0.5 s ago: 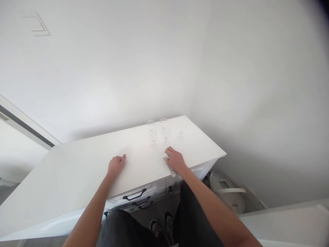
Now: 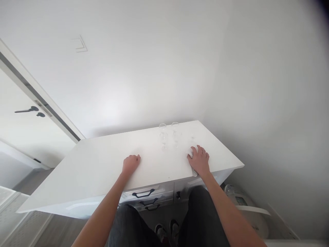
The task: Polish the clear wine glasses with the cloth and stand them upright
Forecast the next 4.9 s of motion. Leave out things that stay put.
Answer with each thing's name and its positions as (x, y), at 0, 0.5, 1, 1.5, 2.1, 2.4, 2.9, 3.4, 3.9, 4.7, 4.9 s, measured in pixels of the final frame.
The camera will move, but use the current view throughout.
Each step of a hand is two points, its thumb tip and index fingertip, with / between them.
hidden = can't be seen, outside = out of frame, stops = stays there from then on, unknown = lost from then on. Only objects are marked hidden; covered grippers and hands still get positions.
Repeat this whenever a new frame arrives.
light grey cloth: (193, 163) (195, 150) (194, 150) (197, 156) (187, 166) (176, 167) (135, 167) (132, 164) (169, 160) (160, 166) (144, 171)
clear wine glass: (164, 140) (164, 140) (163, 138) (162, 138) (120, 151) (97, 158) (98, 157) (98, 157) (97, 157) (97, 161) (97, 161)
clear wine glass: (162, 129) (162, 129) (162, 129) (164, 130) (122, 142) (100, 150) stops
clear wine glass: (175, 128) (175, 128) (175, 128) (175, 128) (175, 128) (175, 128) (175, 128) (175, 128) (175, 128) (147, 141) (130, 146)
clear wine glass: (177, 137) (177, 137) (177, 137) (177, 137) (177, 139) (165, 140) (120, 145) (118, 144) stops
clear wine glass: (193, 134) (193, 134) (192, 134) (194, 139) (178, 147) (165, 149) (120, 153) (116, 153) stops
left hand: (139, 155)/(136, 165) (147, 155)/(144, 151) (168, 148)/(167, 136) (166, 146)/(167, 139) (129, 159)/(130, 149) (109, 165)/(110, 155) (109, 163)/(110, 154) (109, 163)/(111, 154) (107, 166)/(108, 158) (102, 173)/(98, 173) (102, 173)/(98, 173)
right hand: (190, 154)/(192, 148) (189, 141)/(196, 138) (190, 141)/(191, 141) (188, 144)/(187, 142) (174, 154)/(172, 147) (161, 156)/(159, 151) (117, 163)/(119, 156) (113, 163)/(117, 153) (163, 153)/(160, 149) (150, 156)/(147, 149) (133, 162)/(131, 155)

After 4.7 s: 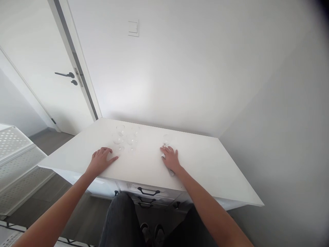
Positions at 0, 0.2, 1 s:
light grey cloth: (171, 169) (154, 169) (162, 163)
clear wine glass: (166, 141) (149, 141) (145, 139)
right hand: (164, 156)/(161, 148) (147, 157)/(145, 149) (165, 150)/(162, 148)

